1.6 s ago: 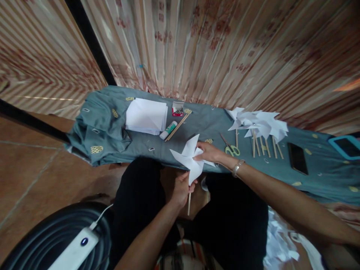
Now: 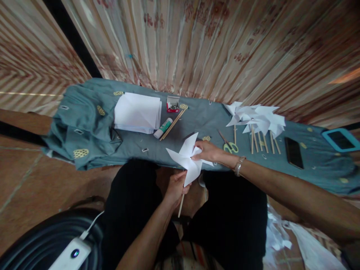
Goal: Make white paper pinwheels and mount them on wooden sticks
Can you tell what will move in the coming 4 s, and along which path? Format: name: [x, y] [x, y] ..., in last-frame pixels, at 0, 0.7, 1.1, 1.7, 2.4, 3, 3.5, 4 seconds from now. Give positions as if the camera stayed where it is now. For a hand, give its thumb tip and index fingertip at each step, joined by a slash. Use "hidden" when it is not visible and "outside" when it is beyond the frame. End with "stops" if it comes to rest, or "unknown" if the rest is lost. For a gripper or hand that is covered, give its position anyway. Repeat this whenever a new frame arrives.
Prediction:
right hand: [192, 160]/[191, 154] [193, 159]/[189, 153] [193, 158]/[192, 154] [193, 156]/[195, 160] [192, 161]/[194, 166] [192, 160]/[192, 162] [197, 149]/[199, 149] [192, 157]/[196, 159]

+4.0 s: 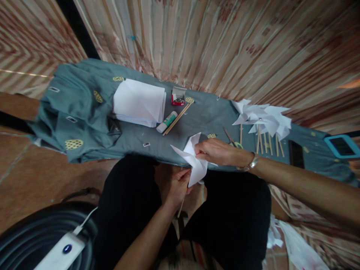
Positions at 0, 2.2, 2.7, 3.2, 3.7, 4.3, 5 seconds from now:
white paper pinwheel on a wooden stick: [195, 157] [192, 157] [192, 156] [194, 156] [200, 152] [215, 118] [217, 96]
right hand: [197, 155]/[200, 157] [196, 157]/[198, 160] [195, 155]/[199, 159] [199, 159]/[206, 159] [226, 165]/[225, 176] [194, 177]/[193, 181] [199, 139]/[196, 142]

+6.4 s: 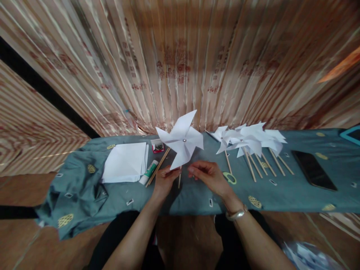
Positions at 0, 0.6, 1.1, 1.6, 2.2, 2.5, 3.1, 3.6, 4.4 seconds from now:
white paper pinwheel on a wooden stick: [184, 142] [189, 144] [187, 143] [189, 144] stops
right hand: [190, 168]/[189, 171] [207, 154]/[208, 149] [189, 166]/[190, 167] [206, 153]/[206, 147] [208, 154]/[205, 154] [209, 154]/[208, 149] [191, 170]/[187, 170] [216, 154]/[217, 147] [200, 164]/[200, 159]

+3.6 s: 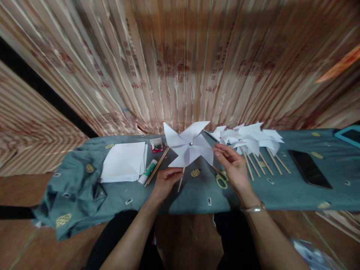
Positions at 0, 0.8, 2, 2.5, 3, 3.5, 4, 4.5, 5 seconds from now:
white paper pinwheel on a wooden stick: [191, 146] [189, 144] [187, 143] [189, 145] [176, 139] [184, 137] [225, 125] [226, 137] [219, 142]
right hand: [215, 152]/[216, 146] [199, 163]/[200, 158] [182, 175]/[181, 174] [212, 154]/[214, 148] [184, 178]/[185, 184] [182, 182]/[186, 188] [222, 160]/[229, 168] [226, 163]/[234, 169] [232, 162]/[236, 168]

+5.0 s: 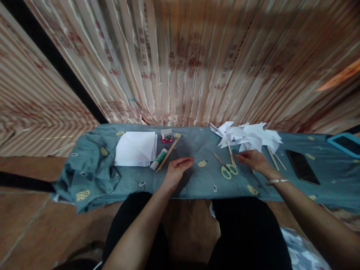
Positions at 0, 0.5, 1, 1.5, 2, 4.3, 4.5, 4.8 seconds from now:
square sheet of white paper: [136, 148] [136, 148] [136, 148] [136, 148] [135, 149] [132, 149] [130, 149] [156, 148]
left hand: [194, 162]/[193, 160] [172, 158]/[172, 156] [178, 173]/[178, 182] [208, 210]/[204, 212] [207, 217]/[205, 216] unknown
right hand: [236, 156]/[239, 162] [187, 159]/[184, 158] [180, 220]/[169, 223] [128, 166]/[132, 169] [133, 160]/[137, 162] [129, 154]/[140, 158] [128, 150]/[140, 155] [164, 146]/[168, 148]

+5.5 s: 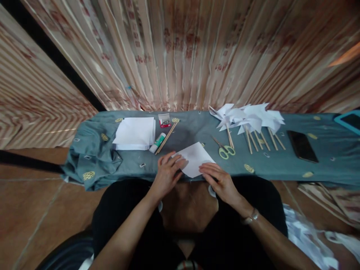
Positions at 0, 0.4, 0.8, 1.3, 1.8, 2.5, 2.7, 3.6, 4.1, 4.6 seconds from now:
left hand: [180, 171]/[185, 159] [182, 159]/[183, 151] [184, 157]/[186, 148] [198, 174]/[198, 158] [199, 175]/[198, 158] [198, 176]/[198, 159] [194, 176]/[195, 159] [180, 173]/[179, 159] [190, 176]/[193, 160] [186, 172]/[184, 155]
right hand: [204, 174]/[198, 172] [208, 156]/[206, 152] [209, 152]/[208, 147] [210, 151]/[208, 146] [210, 151]/[209, 145] [202, 159]/[206, 148] [215, 160]/[217, 149] [212, 165]/[211, 157] [208, 165]/[205, 157] [196, 175]/[187, 168]

